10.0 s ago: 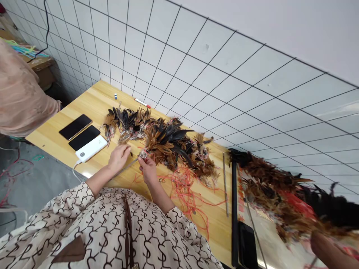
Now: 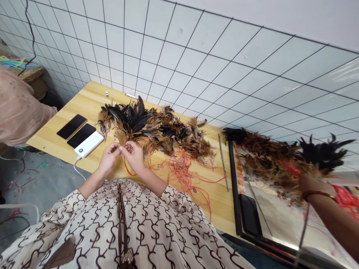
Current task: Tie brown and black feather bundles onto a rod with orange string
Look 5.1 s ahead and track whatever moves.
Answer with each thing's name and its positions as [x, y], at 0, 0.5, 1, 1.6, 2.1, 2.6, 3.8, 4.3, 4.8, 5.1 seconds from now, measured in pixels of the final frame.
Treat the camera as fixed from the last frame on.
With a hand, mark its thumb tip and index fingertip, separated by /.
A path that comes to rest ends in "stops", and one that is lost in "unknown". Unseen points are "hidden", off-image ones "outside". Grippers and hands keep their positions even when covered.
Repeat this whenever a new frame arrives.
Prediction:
rod with brown and black feathers: [131, 126] [132, 125] [129, 125] [135, 128] [138, 129] [139, 130] [121, 124] [120, 124] [126, 124] [128, 126]
small brown feather bundle: hidden hidden hidden hidden hidden hidden [147, 150] [147, 144] [137, 144] [132, 147]
left hand: [123, 148]/[119, 147] [122, 146]/[119, 142] [121, 145]/[117, 142] [125, 149]/[122, 145] [128, 148]/[126, 147] [127, 148]/[126, 150] [117, 143]/[114, 149] [116, 143]/[115, 148] [121, 146]/[119, 151] [120, 149]/[121, 151]
right hand: [120, 147]/[123, 147] [125, 143]/[129, 144] [130, 143]/[133, 146] [124, 146]/[127, 145] [127, 144]/[129, 147] [127, 143]/[130, 147] [154, 141]/[152, 141] [151, 137]/[153, 137] [134, 141]/[133, 141] [128, 150]/[125, 150]

